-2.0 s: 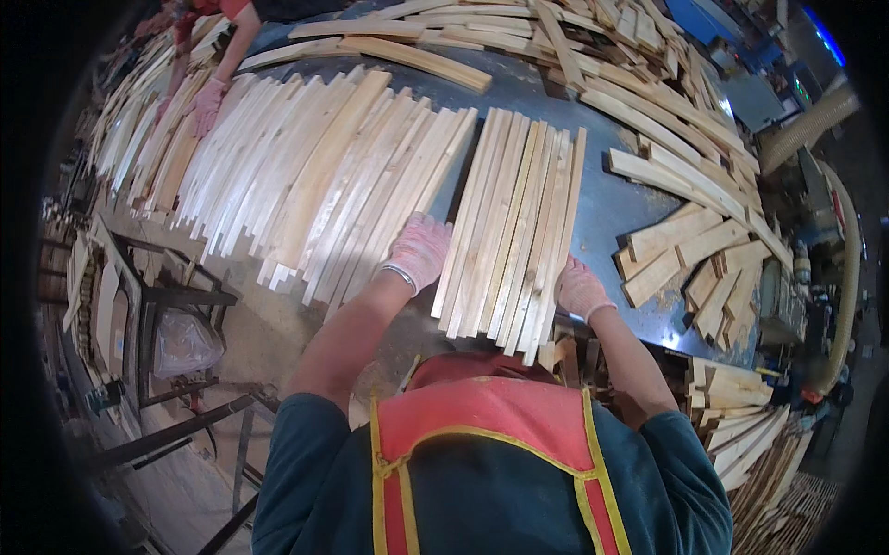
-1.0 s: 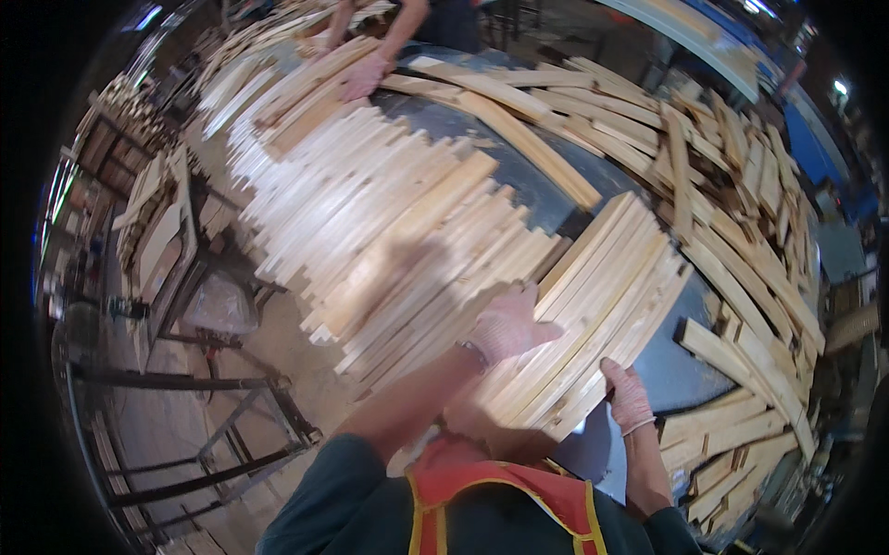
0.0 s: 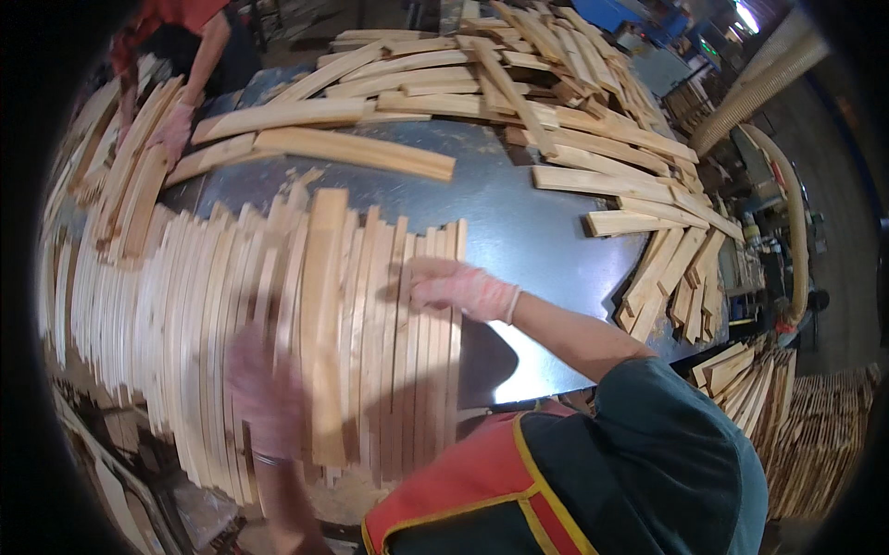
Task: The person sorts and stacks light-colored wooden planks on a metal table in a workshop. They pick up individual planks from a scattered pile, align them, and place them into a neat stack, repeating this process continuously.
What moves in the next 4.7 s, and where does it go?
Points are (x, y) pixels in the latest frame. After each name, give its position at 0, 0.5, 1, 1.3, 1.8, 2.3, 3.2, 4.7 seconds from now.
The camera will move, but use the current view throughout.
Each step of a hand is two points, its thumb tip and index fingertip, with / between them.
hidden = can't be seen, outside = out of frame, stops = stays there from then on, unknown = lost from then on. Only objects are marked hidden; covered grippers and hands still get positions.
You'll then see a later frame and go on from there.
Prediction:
curved pale wooden plank: (607, 183) (542, 165) (530, 209) (532, 279) (449, 324) (438, 336) (438, 336) hidden
knotty wooden plank: (456, 326) (456, 326) (459, 306) (460, 322) (438, 323) hidden hidden hidden
pale wooden plank: (650, 273) (650, 273) (650, 273) (650, 273) (650, 273) (532, 226) (487, 345) (468, 325)
pale wooden plank: hidden hidden hidden (664, 289) (664, 289) (621, 266) (533, 359) (490, 321)
curved knotty wooden plank: hidden hidden hidden hidden (642, 248) (642, 248) (642, 248) (628, 201)
left hand: (286, 360)/(254, 327) (449, 369)/(439, 338) (480, 372)/(464, 337) (458, 408)/(468, 377) (450, 395)/(441, 362) (516, 310)/(492, 274) (505, 399)/(496, 388) (477, 399)/(473, 371)
right hand: (411, 297)/(396, 269) (577, 187)/(579, 157) (568, 258)/(550, 245) (533, 338)/(528, 327) (523, 346)/(511, 332) (558, 270)/(569, 232) (498, 320)/(488, 320) (598, 203)/(606, 184)

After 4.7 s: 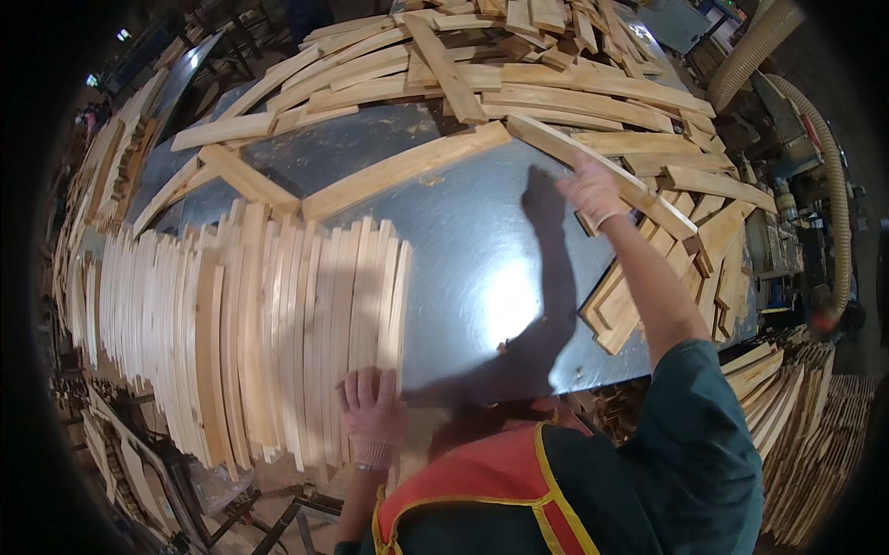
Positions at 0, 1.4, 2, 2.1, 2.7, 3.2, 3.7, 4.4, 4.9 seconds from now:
curved knotty wooden plank: (604, 173) (361, 328) (249, 324) (209, 329) (212, 364) stops
curved pale wooden plank: hidden hidden (610, 165) (584, 161) (502, 224) (413, 318) (404, 322) hidden hidden
pale wooden plank: hidden hidden hidden hidden (588, 208) (588, 208) (549, 193) (479, 300) (405, 325)
left hand: (397, 402)/(387, 374) (412, 391)/(381, 348) (240, 382)/(204, 357) (222, 390)/(191, 365) (353, 392)/(320, 366) (426, 385)/(404, 348) (404, 381)/(401, 361) (414, 380)/(400, 346) (410, 387)/(402, 355)
right hand: (558, 179)/(572, 155) (425, 385)/(412, 376) (534, 203)/(546, 162) (577, 183)/(582, 142) (537, 257)/(533, 244) (439, 336)/(437, 315) (542, 227)/(535, 190) (465, 313)/(461, 287) (535, 223)/(550, 206)

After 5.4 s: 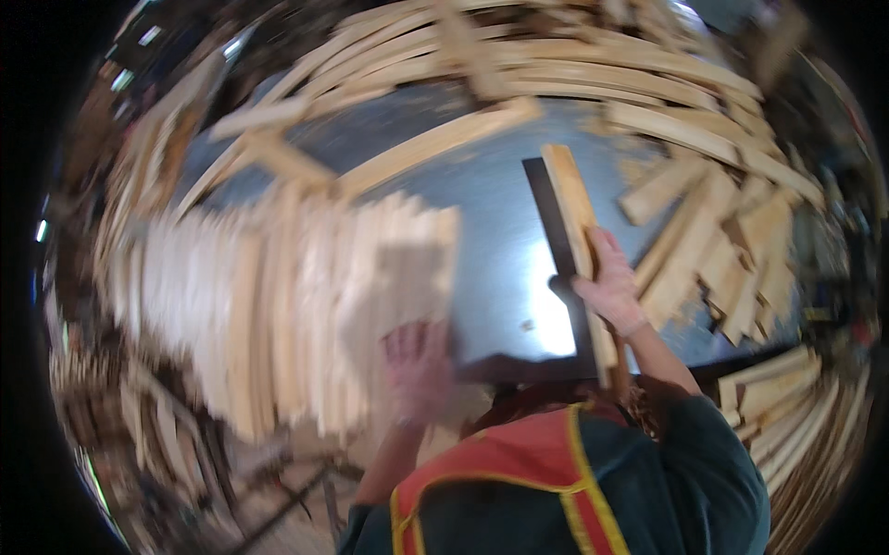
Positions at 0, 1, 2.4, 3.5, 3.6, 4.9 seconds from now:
orange-tinted wooden plank: (581, 257) (273, 316) (313, 356) stops
pale wooden plank: (674, 129) (674, 129) (452, 279) (453, 277) (453, 277) hidden
long pale wooden plank: hidden hidden (483, 169) (553, 225) (543, 269) (465, 308)
pair of wooden planks: hidden hidden (652, 156) (652, 156) (652, 156) (634, 229)
left hand: (441, 360)/(433, 327) (304, 359)/(274, 350) (458, 360)/(443, 326) (454, 357)/(451, 330) (459, 357)/(446, 326) (475, 347)/(465, 312)
right hand: (577, 278)/(593, 229) (511, 374)/(502, 334) (511, 279)/(511, 252) (565, 275)/(579, 231) (529, 326)/(547, 285) (649, 203)/(642, 193)

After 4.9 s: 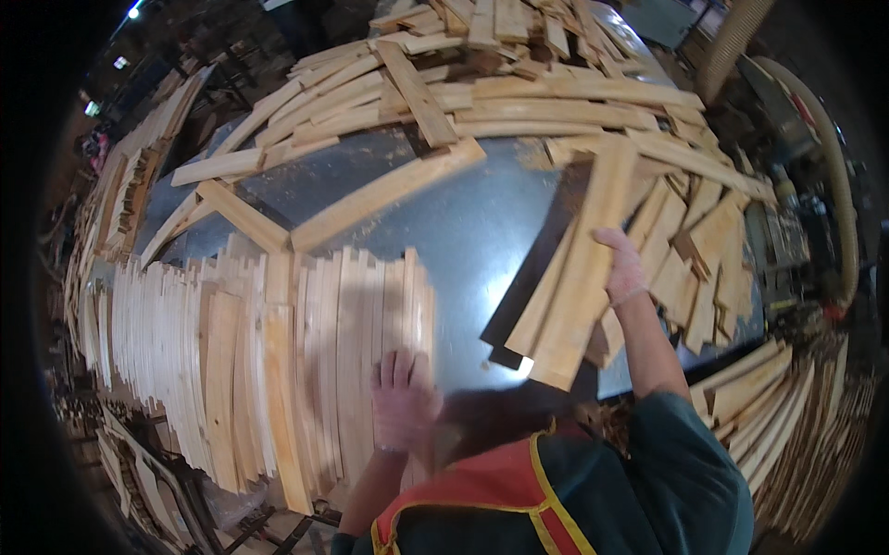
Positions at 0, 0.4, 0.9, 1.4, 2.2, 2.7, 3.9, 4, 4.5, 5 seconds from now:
pair of wooden planks: (579, 266) (444, 367) (450, 334) (450, 341) (450, 341) hidden hidden hidden hidden hidden
pale wooden plank: (638, 272) (638, 272) (638, 278) (641, 277) (524, 363) (452, 312) (445, 325) (445, 325) (445, 325) hidden
pair of wooden planks: hidden hidden hidden hidden (658, 313) (658, 313) (576, 325) (507, 336) (476, 325) (485, 343)
pale wooden plank: hidden hidden hidden hidden hidden hidden (660, 339) (660, 339) (659, 319) (630, 317)
left hand: (437, 390)/(424, 358) (440, 384)/(418, 354) (452, 404)/(435, 367) (452, 401)/(436, 368) (459, 390)/(436, 350) (463, 365)/(449, 328) (474, 408)/(460, 376) (483, 406)/(464, 372) (495, 417)/(476, 377) (489, 434)/(471, 408)
right hand: (597, 235)/(589, 226) (445, 363)/(458, 341) (621, 247)/(650, 235) (598, 313)/(633, 288) (481, 428)/(496, 399) (500, 399)/(494, 388) (541, 438)/(548, 400) (496, 455)/(505, 408) (666, 271)/(683, 271) (609, 373)/(618, 349)

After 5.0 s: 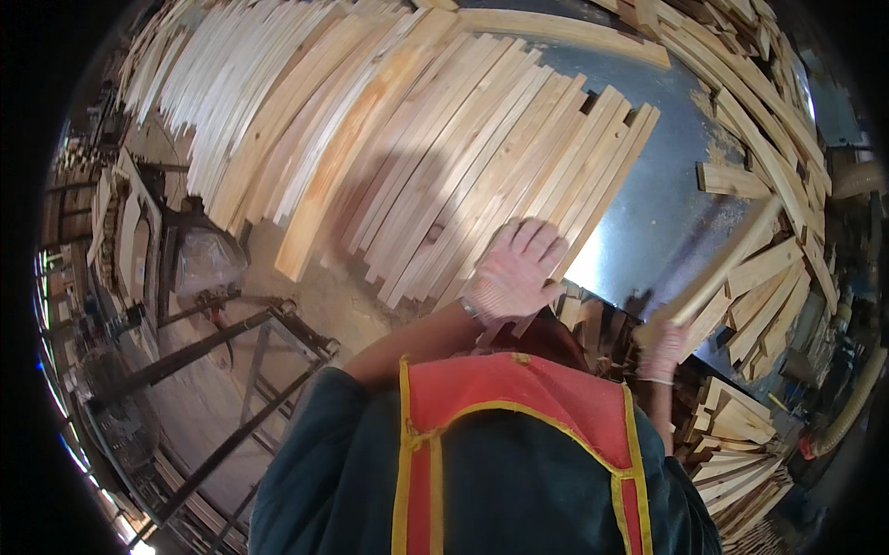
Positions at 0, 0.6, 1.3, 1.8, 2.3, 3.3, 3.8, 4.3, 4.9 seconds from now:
bundle of wooden planks: (549, 201) (543, 202) (572, 203) (776, 74) (565, 187) (577, 166) (357, 20) (259, 101) (255, 96)
pale wooden plank: (711, 275) (727, 288) (727, 288) (727, 288) (727, 288) hidden hidden hidden hidden
left hand: (552, 285)/(556, 245) (407, 284)/(425, 281) (556, 181)/(503, 153) (709, 98)/outside (484, 193)/(491, 179) (540, 182)/(496, 140) (287, 55)/(285, 52) (217, 103)/(203, 115) (468, 187)/(462, 139)
right hand: (664, 312)/(679, 300) (610, 250)/(628, 236) (627, 203)/(632, 189) (817, 190)/(822, 167) (617, 265)/(620, 248) (619, 212)/(615, 201) (413, 12)/(427, 20) (274, 94)/(305, 81) (546, 45)/(548, 10)

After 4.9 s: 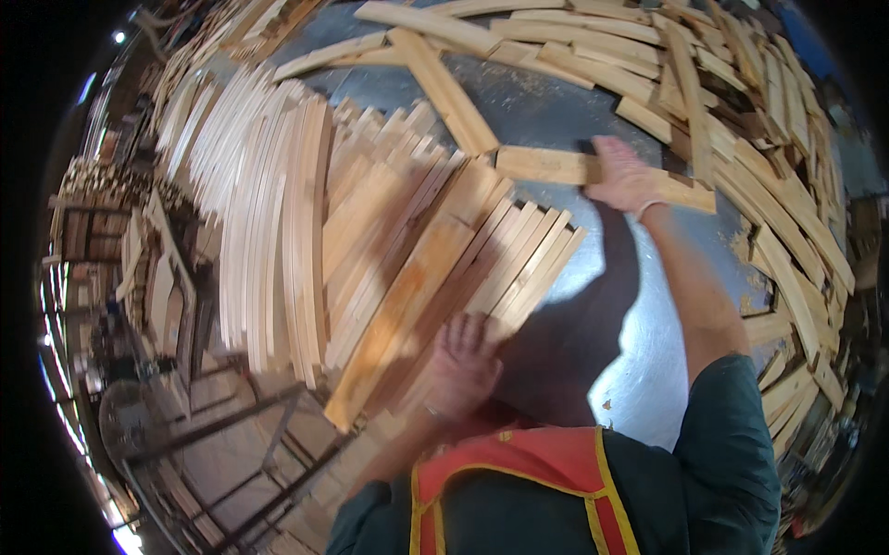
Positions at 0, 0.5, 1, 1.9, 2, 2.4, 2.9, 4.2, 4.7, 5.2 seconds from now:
long curved wooden plank: (606, 173) (651, 258) (532, 319) (540, 295) (540, 295) (540, 295) hidden hidden hidden hidden
flat tan wooden plank: (690, 100) (690, 100) (690, 100) (687, 86) (691, 115) (612, 313) (543, 321) hidden hidden hidden
tan wooden plank: (443, 92) (443, 92) (443, 92) (443, 92) (443, 92) (443, 92) (443, 92) (566, 326) (567, 291) (575, 295)
left hand: (501, 367)/(497, 326) (501, 365)/(495, 321) (410, 318)/(393, 278) (518, 335)/(525, 313) (520, 338)/(528, 315) (527, 331)/(523, 297) (516, 284)/(507, 248) (550, 295)/(532, 246) (563, 309)/(553, 260) (565, 319)/(564, 264)
right hand: (588, 192)/(592, 140) (647, 274)/(649, 265) (507, 372)/(521, 334) (677, 146)/(701, 129) (678, 165)/(690, 144) (582, 352)/(585, 331) (531, 213)/(531, 199) (538, 370)/(550, 346) (613, 274)/(598, 256) (651, 100)/(670, 81)

